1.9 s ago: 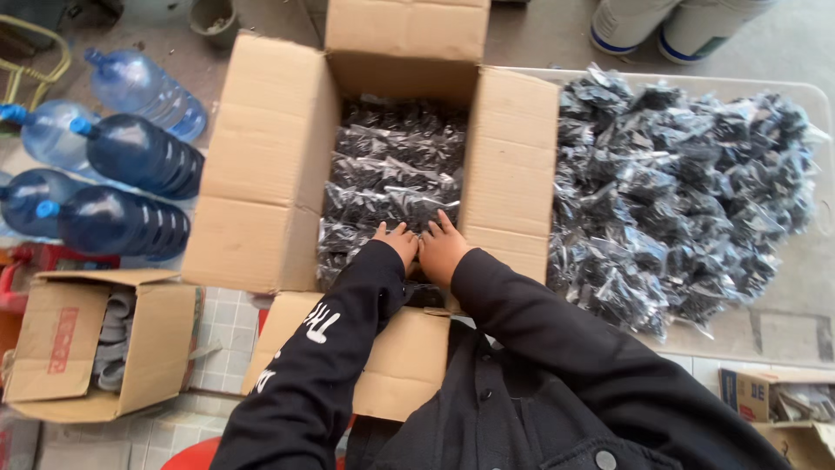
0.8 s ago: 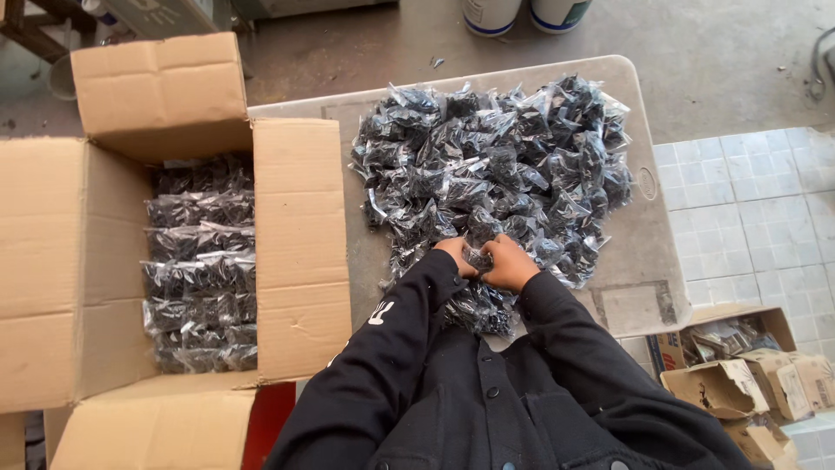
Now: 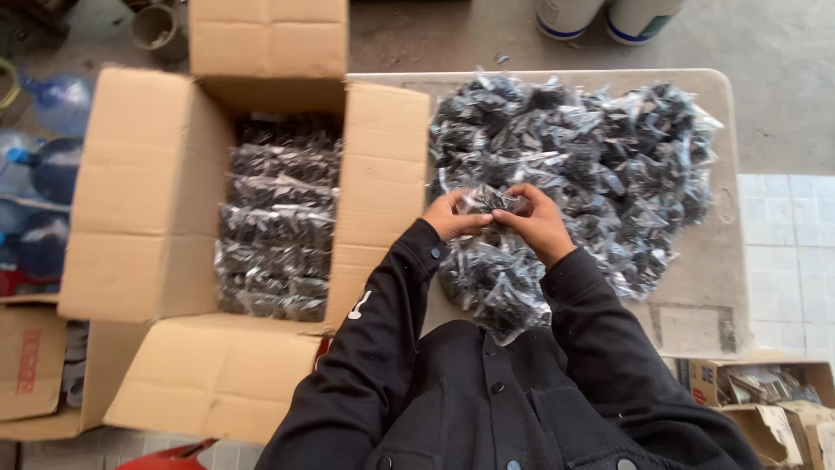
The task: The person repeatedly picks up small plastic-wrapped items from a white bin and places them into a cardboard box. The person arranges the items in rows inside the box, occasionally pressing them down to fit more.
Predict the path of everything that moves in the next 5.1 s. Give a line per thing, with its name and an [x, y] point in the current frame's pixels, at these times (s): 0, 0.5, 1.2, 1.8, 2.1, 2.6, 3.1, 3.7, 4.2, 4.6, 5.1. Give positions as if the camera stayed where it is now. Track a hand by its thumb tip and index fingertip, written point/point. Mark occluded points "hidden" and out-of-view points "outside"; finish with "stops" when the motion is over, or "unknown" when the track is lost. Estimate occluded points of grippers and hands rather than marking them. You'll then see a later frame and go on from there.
small plastic-wrapped black item: [487, 201] [304, 238] [338, 262] hidden hidden hidden hidden hidden hidden hidden hidden
small plastic-wrapped black item: hidden hidden hidden hidden hidden [538, 197] [531, 168] [331, 198] [242, 274] [251, 275] hidden
left hand: [501, 219]/[491, 193] [314, 260]/[308, 249] [340, 285]/[342, 251] [363, 233]/[357, 226] [511, 211]/[517, 188] [532, 214]/[533, 186] [539, 175]/[527, 171] [320, 204]/[311, 185] [238, 278]/[217, 264] [246, 291]/[256, 271] [277, 262]/[275, 238]
right hand: [494, 217]/[505, 195] [310, 252]/[303, 216] [346, 270]/[359, 268] [370, 231]/[354, 209] [513, 201]/[502, 172] [538, 213]/[546, 183] [528, 184]/[539, 184] [338, 215]/[335, 186] [238, 281]/[222, 272] [252, 294]/[222, 279] [274, 275]/[251, 258]

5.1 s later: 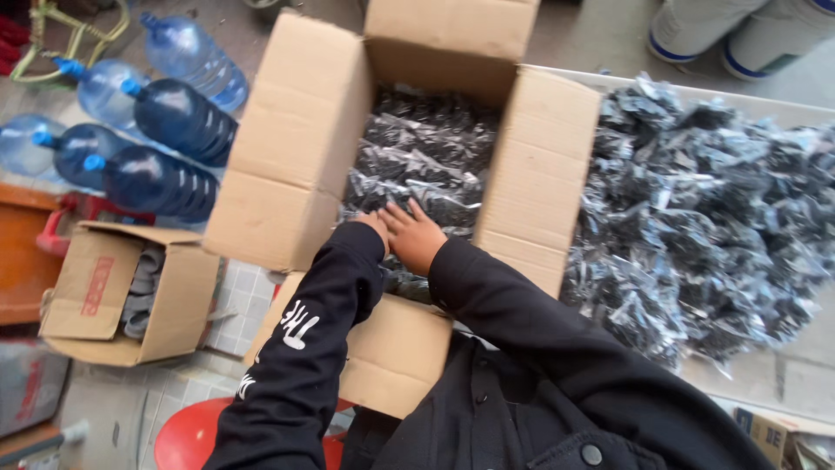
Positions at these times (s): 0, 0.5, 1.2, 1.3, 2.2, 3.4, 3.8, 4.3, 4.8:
small plastic-wrapped black item: hidden hidden [625, 191] [628, 190] [461, 204] [373, 252] hidden hidden hidden
left hand: [388, 240]/[386, 215] [638, 193]/[646, 156] [632, 191]/[623, 180] [637, 189]/[631, 178] [478, 221]/[466, 203] [361, 280]/[380, 258] [455, 209]/[449, 205] [707, 226]/[737, 195] [704, 230]/[712, 219]
right hand: [396, 251]/[375, 230] [641, 200]/[640, 163] [623, 197]/[637, 197] [626, 194]/[637, 194] [463, 226]/[466, 198] [399, 286]/[375, 262] [467, 233]/[452, 212] [689, 230]/[706, 199] [701, 235]/[714, 226]

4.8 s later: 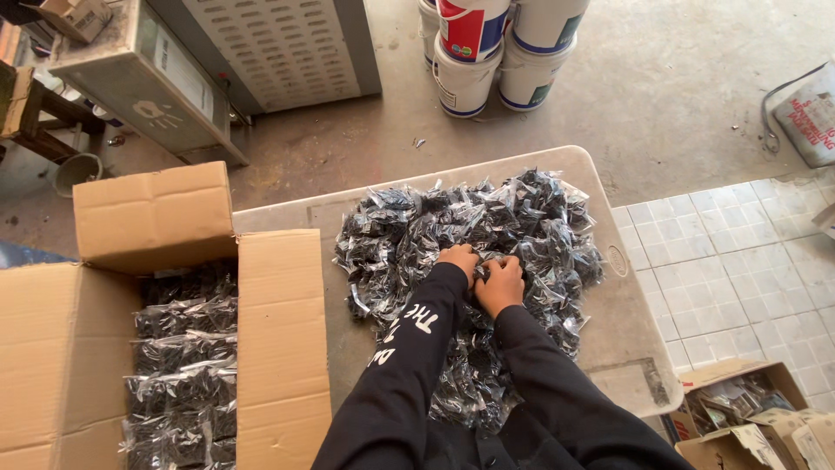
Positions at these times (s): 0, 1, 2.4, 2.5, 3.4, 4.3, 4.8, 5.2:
small plastic-wrapped black item: [484, 265] [299, 311] [224, 437] [224, 437] hidden hidden hidden hidden
small plastic-wrapped black item: hidden hidden hidden hidden [425, 316] [422, 308] [321, 324] [220, 420]
left hand: [475, 278]/[480, 264] [304, 320]/[305, 293] outside/[253, 429] outside/[250, 429] [418, 326]/[432, 295] [434, 314]/[421, 308] [321, 333]/[314, 300] [228, 436]/[221, 407]
right hand: [476, 282]/[483, 270] [306, 320]/[307, 301] [258, 459]/[248, 432] [249, 453]/[242, 433] [415, 334]/[426, 311] [427, 310]/[431, 296] [343, 335]/[338, 309] [239, 429]/[226, 416]

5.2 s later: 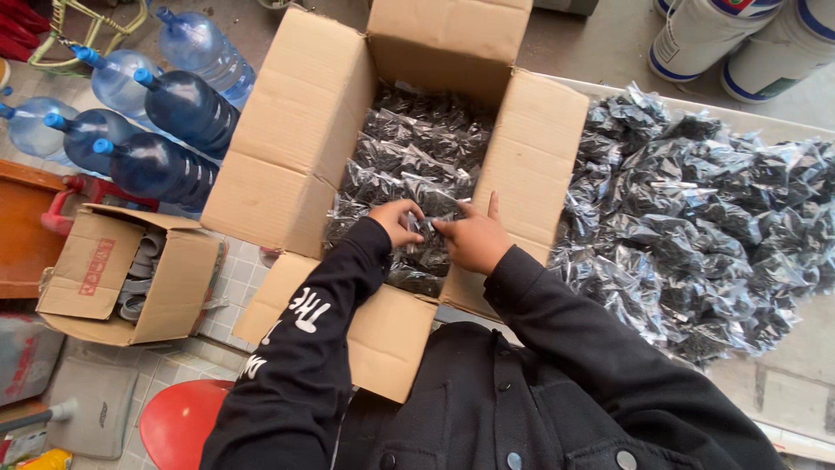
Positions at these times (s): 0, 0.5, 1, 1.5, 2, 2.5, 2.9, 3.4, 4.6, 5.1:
small plastic-wrapped black item: [428, 230] [439, 235] [452, 240] [447, 236] hidden hidden hidden hidden hidden hidden
small plastic-wrapped black item: hidden hidden hidden hidden hidden hidden hidden [669, 244] [645, 224] [524, 177]
left hand: [430, 246]/[430, 221] [431, 261]/[442, 252] [456, 257]/[446, 241] [445, 250]/[456, 225] [444, 269]/[464, 238] [461, 231]/[476, 192] [638, 254]/[681, 208] [665, 269]/[676, 230] [656, 238]/[648, 196] [533, 206]/[525, 136]
right hand: [446, 244]/[432, 231] [451, 258]/[454, 253] [466, 225]/[455, 215] [442, 271]/[447, 259] [431, 282]/[435, 260] [478, 247]/[464, 218] [637, 243]/[637, 225] [658, 262]/[676, 254] [639, 246]/[660, 212] [527, 210]/[538, 173]

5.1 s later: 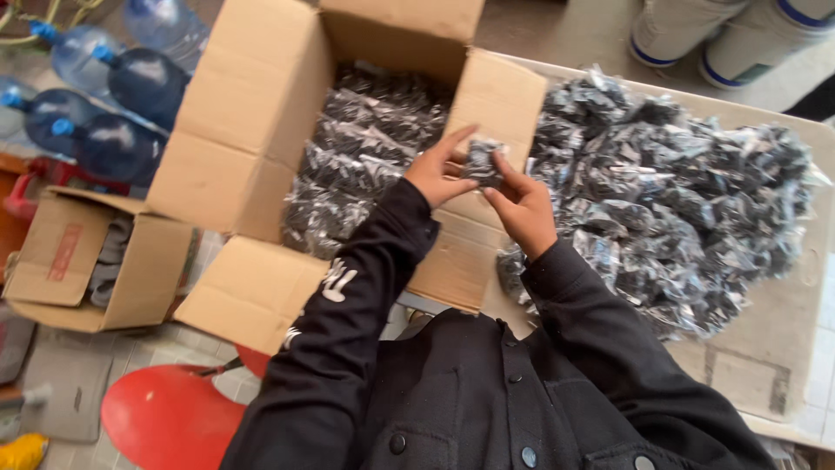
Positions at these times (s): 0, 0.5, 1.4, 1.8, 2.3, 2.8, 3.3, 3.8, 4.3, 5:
small plastic-wrapped black item: [481, 161] [307, 221] hidden hidden hidden hidden hidden hidden hidden hidden
small plastic-wrapped black item: hidden hidden hidden hidden hidden hidden [618, 228] [652, 214] [637, 215] [397, 190]
left hand: [489, 191]/[481, 119] [319, 235]/[301, 213] [291, 232]/[302, 232] [306, 240]/[307, 242] [437, 201]/[427, 182] [595, 253]/[613, 223] [611, 242]/[630, 215] [659, 210]/[651, 205] [668, 219]/[651, 204] [408, 202]/[405, 177]
right hand: [486, 194]/[497, 157] [311, 232]/[289, 212] [321, 249]/[303, 239] [328, 249]/[315, 240] [435, 194]/[422, 154] [611, 253]/[618, 209] [616, 244]/[629, 211] [664, 222]/[664, 216] [654, 220]/[656, 223] [406, 210]/[417, 203]

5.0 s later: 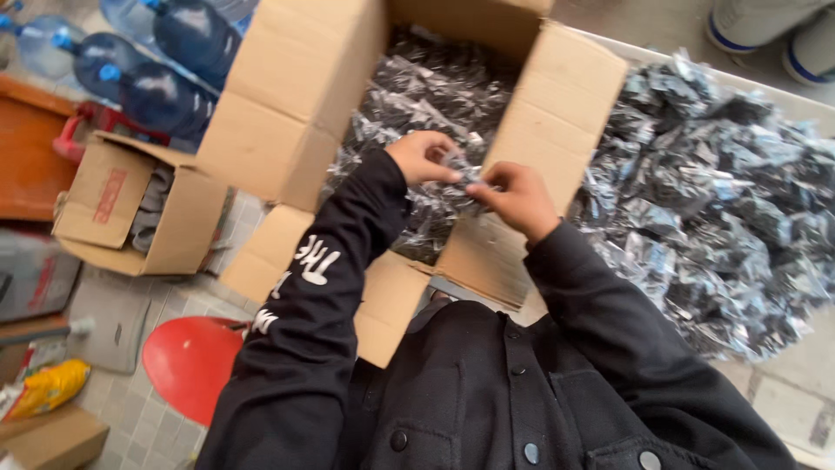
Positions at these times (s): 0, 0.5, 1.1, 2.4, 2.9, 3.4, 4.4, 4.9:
small plastic-wrapped black item: [463, 171] [364, 206] [384, 212] hidden hidden hidden hidden hidden
small plastic-wrapped black item: hidden hidden hidden [724, 265] [730, 261] [741, 258] [529, 193] [402, 221]
left hand: [478, 186]/[477, 158] [371, 224]/[370, 202] [364, 231]/[376, 223] [715, 284]/[735, 243] [715, 272]/[717, 259] [749, 256]/[745, 250] [530, 197]/[542, 165] [400, 242]/[408, 221]
right hand: [471, 193]/[482, 187] [366, 221]/[378, 225] [393, 246]/[378, 239] [718, 283]/[740, 260] [705, 276]/[751, 263] [730, 256]/[744, 256] [542, 212]/[545, 188] [413, 240]/[406, 234]

